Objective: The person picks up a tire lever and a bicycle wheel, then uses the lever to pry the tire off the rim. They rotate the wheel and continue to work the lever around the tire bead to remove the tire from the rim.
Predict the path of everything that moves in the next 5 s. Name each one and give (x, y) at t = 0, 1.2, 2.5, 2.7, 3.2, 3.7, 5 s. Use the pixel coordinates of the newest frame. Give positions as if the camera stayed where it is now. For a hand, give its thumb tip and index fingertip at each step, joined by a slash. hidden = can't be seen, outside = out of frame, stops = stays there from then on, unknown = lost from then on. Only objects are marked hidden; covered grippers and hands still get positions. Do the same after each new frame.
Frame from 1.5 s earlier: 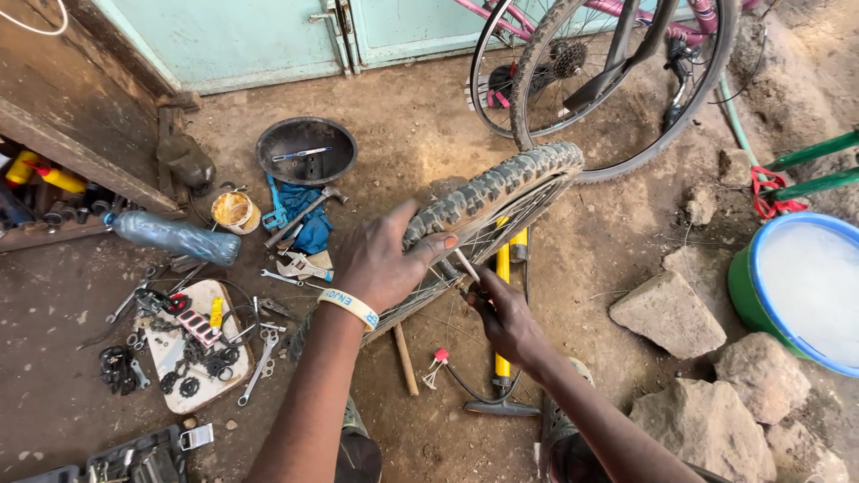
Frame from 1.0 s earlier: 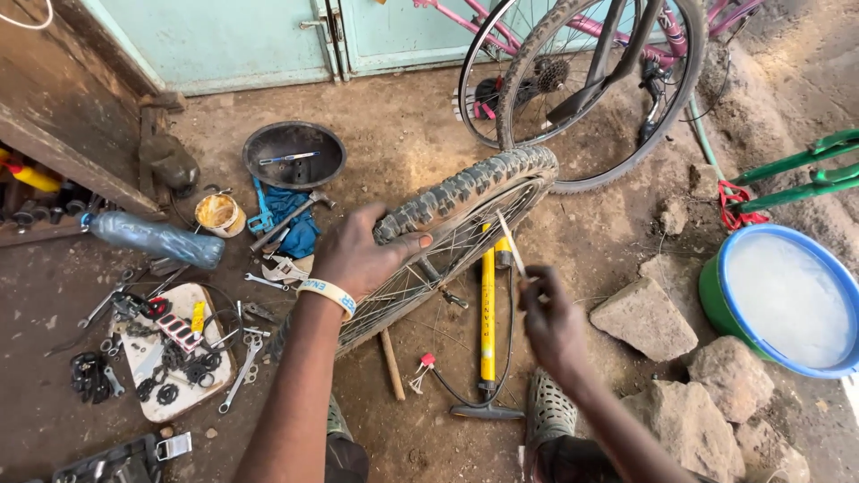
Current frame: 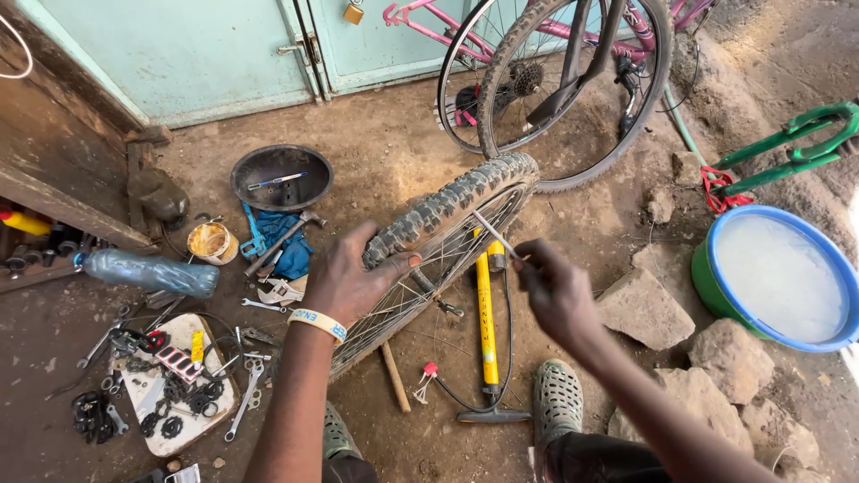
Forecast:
knobby bicycle tire: (423, 221) (443, 230) (466, 245) (470, 246) (469, 254) (460, 261) (414, 250)
spoked bicycle wheel rim: (423, 280) (439, 273) (462, 287) (466, 283) (467, 279) (460, 281) (433, 276)
orange-handled screwdriver: (521, 262) (494, 278) (496, 301) (494, 308) (497, 300) (491, 310) (570, 228)
left hand: (407, 259)/(382, 243) (436, 266)/(409, 257) (446, 297)/(413, 250) (465, 300)/(434, 265) (480, 289)/(440, 244) (464, 287)/(435, 258) (407, 252)/(407, 252)
right hand: (517, 268)/(510, 259) (476, 226)/(473, 249) (455, 271)/(470, 289) (462, 269)/(471, 287) (472, 281)/(475, 295) (466, 284)/(475, 304) (528, 208)/(516, 206)

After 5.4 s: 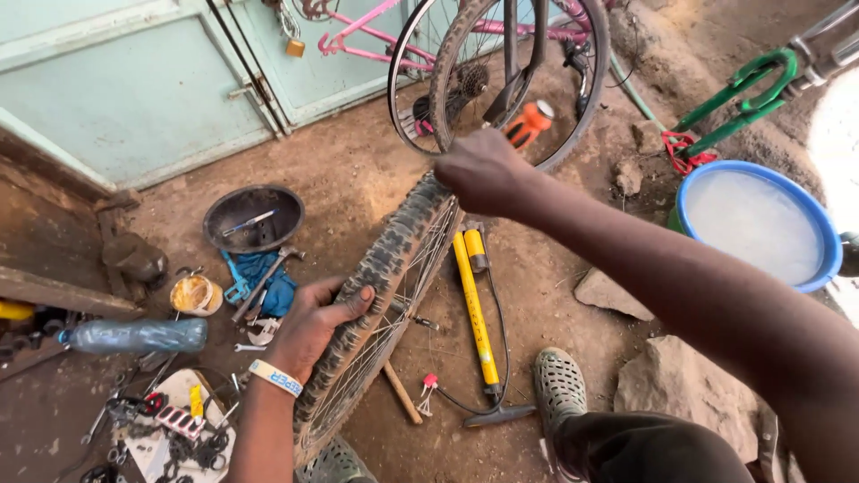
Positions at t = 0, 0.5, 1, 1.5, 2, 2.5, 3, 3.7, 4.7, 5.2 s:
knobby bicycle tire: (378, 288) (393, 280) (392, 241) (372, 243) (350, 255) (354, 257) (363, 268) (377, 255) (404, 272) (390, 280)
spoked bicycle wheel rim: (396, 309) (397, 300) (403, 267) (392, 283) (372, 289) (379, 291) (387, 295) (392, 294) (405, 279) (394, 286)
orange-handled screwdriver: (499, 150) (460, 308) (424, 292) (369, 325) (372, 355) (479, 230) (486, 130) (522, 235) (459, 303) (415, 393)
left hand: (376, 287)/(380, 288) (405, 295)/(401, 290) (370, 284)/(377, 283) (348, 287)/(327, 277) (325, 307)/(319, 290) (325, 301)/(301, 277) (354, 294)/(338, 285) (365, 303)/(346, 271) (390, 255)/(410, 268) (377, 256)/(394, 275)
right hand: (462, 186)/(467, 189) (425, 264)/(422, 280) (379, 254)/(396, 257) (311, 311)/(319, 311) (317, 351)/(325, 338) (420, 232)/(421, 230) (423, 202)/(442, 206) (449, 235)/(450, 247) (432, 252)/(438, 259) (403, 330)/(413, 374)

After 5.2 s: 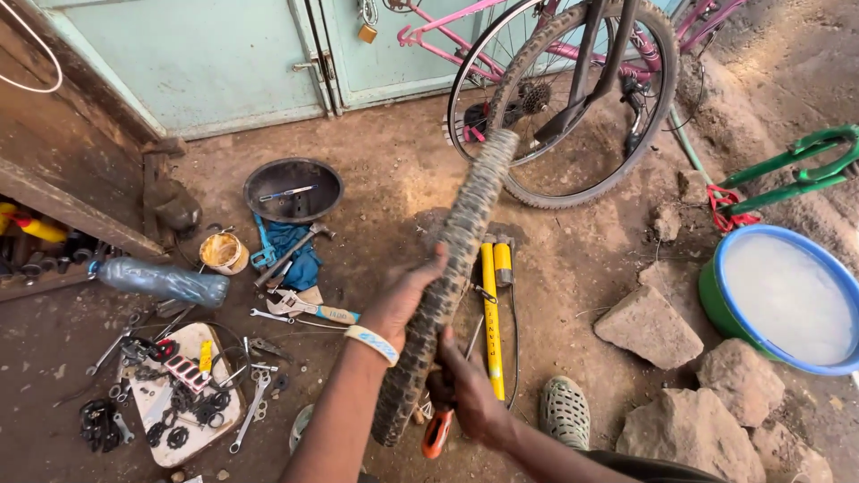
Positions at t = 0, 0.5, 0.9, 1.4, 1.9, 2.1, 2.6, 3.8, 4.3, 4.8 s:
knobby bicycle tire: (450, 275) (487, 248) (453, 245) (486, 247) (491, 249) (465, 242) (498, 244) (493, 227) (469, 251) (493, 250)
spoked bicycle wheel rim: (452, 282) (466, 248) (446, 245) (461, 247) (461, 249) (455, 242) (473, 243) (466, 230) (456, 248) (467, 251)
orange-handled screwdriver: (452, 392) (528, 277) (479, 362) (530, 290) (521, 323) (485, 379) (537, 293) (528, 302) (488, 367) (522, 298)
left hand: (447, 248)/(454, 270) (497, 274)/(488, 263) (484, 255)/(458, 248) (473, 265)/(483, 275) (500, 280)/(486, 287) (451, 254)/(456, 264) (486, 278)/(481, 259) (484, 279)/(478, 281) (468, 248)/(463, 269) (464, 275)/(472, 289)
right hand: (450, 326)/(451, 373) (514, 219)/(511, 240) (473, 298)/(469, 327) (505, 233)/(508, 253) (512, 245)/(500, 293) (481, 312)/(475, 351) (520, 231)/(521, 257) (491, 262)/(496, 255) (482, 305)/(483, 342) (517, 234)/(523, 265)

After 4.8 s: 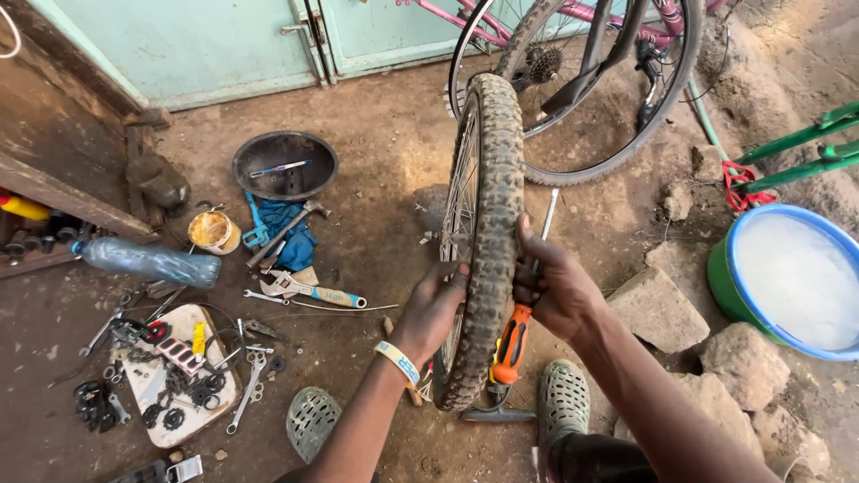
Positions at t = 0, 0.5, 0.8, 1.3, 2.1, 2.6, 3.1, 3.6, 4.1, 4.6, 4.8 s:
knobby bicycle tire: (495, 239) (514, 234) (527, 234) (512, 229) (440, 255) (455, 244) (462, 247) (408, 243) (388, 248) (395, 244) (409, 240)
spoked bicycle wheel rim: (467, 239) (488, 225) (508, 227) (492, 230) (457, 257) (455, 247) (457, 250) (436, 242) (419, 243) (422, 252) (431, 251)
orange-handled screwdriver: (526, 293) (508, 339) (493, 371) (550, 285) (461, 403) (511, 373) (519, 353) (495, 394) stops
left hand: (463, 266)/(472, 279) (470, 258)/(452, 251) (488, 240)/(473, 245) (498, 250)/(499, 276) (424, 225)/(445, 264) (443, 255)/(464, 242) (434, 250)/(457, 241) (380, 276)/(401, 237) (359, 277)/(373, 260) (359, 282)/(370, 254) (386, 269)/(405, 248)
right hand: (522, 221)/(528, 255) (539, 246)/(506, 299) (525, 293)/(484, 329) (537, 216)/(538, 236) (447, 342)/(456, 379) (496, 281)/(486, 321) (492, 270)/(501, 303) (503, 318)/(505, 323) (479, 341)/(488, 327) (430, 215)/(409, 221) (429, 278)/(418, 280)

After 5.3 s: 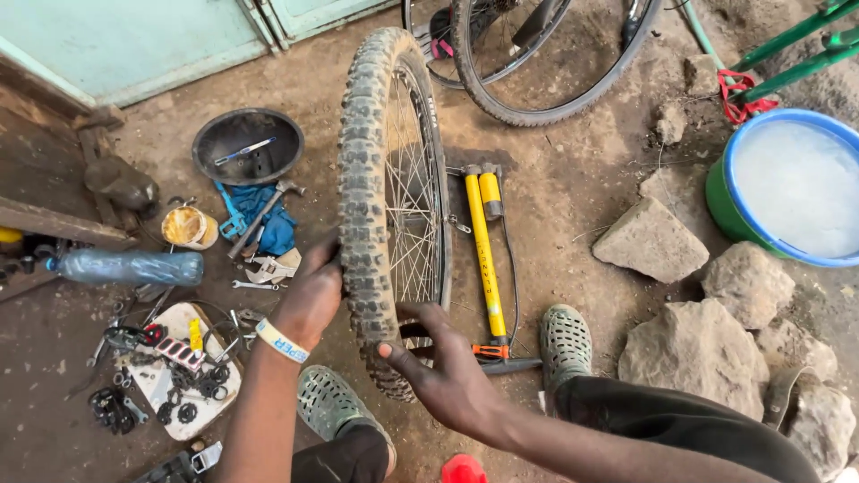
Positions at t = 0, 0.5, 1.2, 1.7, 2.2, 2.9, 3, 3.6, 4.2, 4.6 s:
knobby bicycle tire: (378, 215) (397, 210) (470, 219) (506, 225) (490, 216) (479, 228) (477, 231) (444, 234) (451, 244) (460, 247)
spoked bicycle wheel rim: (409, 217) (431, 210) (460, 218) (465, 233) (454, 233) (439, 239) (437, 240) (412, 233) (417, 244) (422, 253)
left hand: (358, 251)/(384, 237) (367, 255)/(393, 239) (469, 282)/(487, 263) (517, 303)/(512, 298) (408, 260)/(404, 263) (477, 281)/(491, 284) (461, 278)/(480, 286) (407, 242)/(419, 280) (415, 255)/(436, 255) (432, 261)/(423, 292)
right hand: (379, 351)/(391, 310) (392, 338)/(405, 318) (457, 224)/(459, 216) (522, 215)/(530, 217) (527, 189)/(565, 218) (487, 235)/(497, 235) (484, 248)/(486, 235) (432, 325)/(442, 291) (444, 339)/(430, 330) (445, 346)/(435, 321)

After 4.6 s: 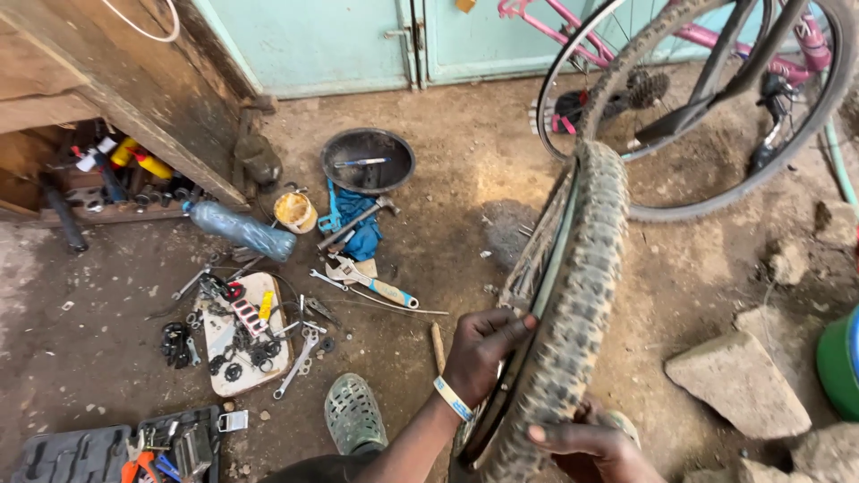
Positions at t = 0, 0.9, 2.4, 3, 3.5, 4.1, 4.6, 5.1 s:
knobby bicycle tire: (566, 315) (559, 296) (509, 260) (476, 185) (506, 76) outside outside outside
spoked bicycle wheel rim: (526, 309) (522, 292) (476, 279) (445, 202) (454, 178) (404, 121) (398, 126) (400, 109)
left hand: (535, 319)/(517, 346) (527, 298)/(517, 295) (509, 315)/(498, 334) (457, 235)/(448, 246) (480, 184)/(475, 200) (448, 107)/(447, 125) (444, 105)/(443, 128) (441, 98)/(443, 118)
right hand: (525, 406)/(516, 378) (539, 359)/(545, 345) (525, 354)/(556, 299) (497, 235)/(521, 202) outside outside outside (450, 149)/(453, 150)

